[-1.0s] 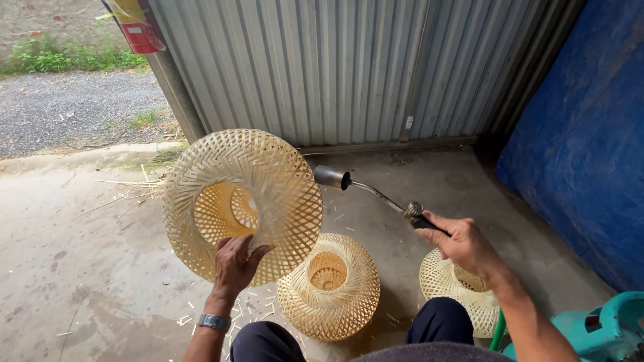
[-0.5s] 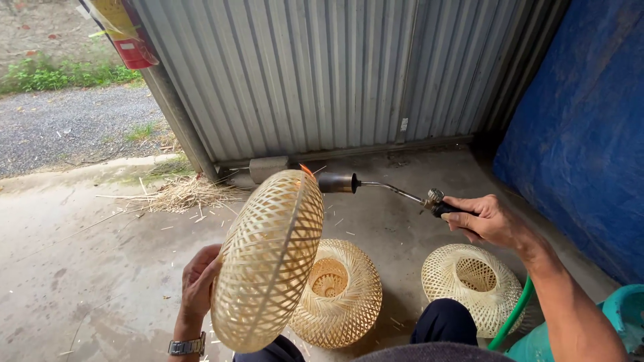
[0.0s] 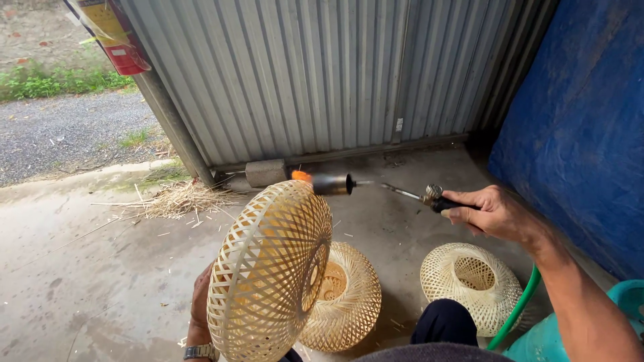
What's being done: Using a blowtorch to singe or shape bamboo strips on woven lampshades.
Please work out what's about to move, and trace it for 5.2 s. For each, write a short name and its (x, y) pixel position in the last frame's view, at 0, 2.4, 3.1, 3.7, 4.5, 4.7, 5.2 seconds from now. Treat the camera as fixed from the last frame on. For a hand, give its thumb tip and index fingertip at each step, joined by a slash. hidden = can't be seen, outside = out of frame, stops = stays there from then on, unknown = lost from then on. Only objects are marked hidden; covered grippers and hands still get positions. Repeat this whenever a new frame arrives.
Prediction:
woven bamboo lampshade: (270, 271) (266, 274) (254, 257) (249, 245) (231, 233) (227, 228) (237, 228)
gas blowtorch with green hose: (404, 193) (401, 177) (402, 186) (396, 195) (388, 224) (383, 223) (364, 199)
left hand: (210, 266)/(228, 252) outside (192, 354)/(213, 325) (181, 335)/(200, 304) (197, 276)/(207, 251) (190, 267)/(204, 238) (197, 282)/(217, 259)
right hand: (448, 213)/(444, 199) (434, 179)/(426, 172) (433, 191)/(425, 185) (426, 202)/(416, 193) (424, 230)/(412, 219) (421, 233)/(409, 219) (397, 212)/(388, 198)

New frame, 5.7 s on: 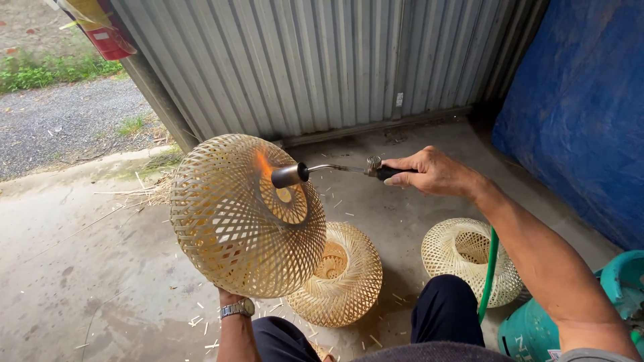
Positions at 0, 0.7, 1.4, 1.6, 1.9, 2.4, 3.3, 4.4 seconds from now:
woven bamboo lampshade: (248, 215) (215, 198) (234, 193) (235, 191) (242, 194) (234, 183) (227, 193) (220, 175)
gas blowtorch with green hose: (354, 169) (378, 219) (379, 228) (380, 224) (379, 231) (380, 237) (376, 246) (379, 247)
left hand: (213, 263)/(229, 246) (188, 239)/(188, 221) (172, 214)/(205, 194) (176, 213)/(202, 198) (173, 216)/(211, 207) (175, 213)/(211, 195) (183, 211)/(194, 197) (170, 219)/(192, 198)
right hand: (393, 182)/(384, 166) (422, 232)/(409, 218) (409, 245)/(406, 229) (409, 243)/(404, 227) (407, 249)/(402, 230) (418, 257)/(411, 240) (409, 268)/(401, 248) (411, 266)/(403, 246)

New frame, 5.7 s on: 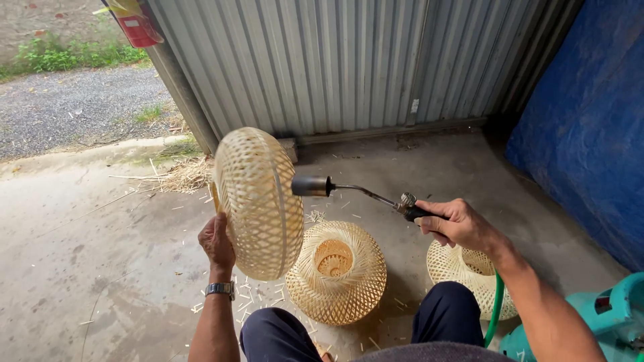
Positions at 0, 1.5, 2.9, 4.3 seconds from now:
woven bamboo lampshade: (258, 203) (265, 250) (232, 257) (273, 228)
gas blowtorch with green hose: (384, 200) (389, 163) (407, 194) (388, 213)
left hand: (219, 214)/(230, 215) (215, 251)/(231, 238) (240, 245)/(257, 241) (223, 230)/(243, 215)
right hand: (423, 222)/(413, 204) (429, 176)/(417, 162) (438, 207)/(434, 208) (429, 231)/(418, 215)

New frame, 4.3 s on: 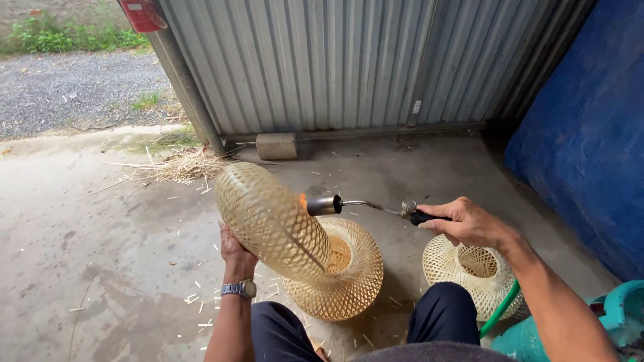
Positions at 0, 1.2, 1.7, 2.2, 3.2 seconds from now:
woven bamboo lampshade: (272, 221) (251, 212) (254, 202) (265, 212) (271, 217)
gas blowtorch with green hose: (388, 210) (392, 211) (383, 185) (347, 168) (384, 173)
left hand: (221, 221)/(241, 206) (253, 220)/(244, 220) (270, 254)/(270, 231) (290, 241)/(288, 235) (293, 245)/(277, 224)
right hand: (428, 229)/(417, 213) (428, 229)/(417, 212) (410, 204)/(406, 187) (376, 190)/(372, 173) (420, 202)/(416, 184)

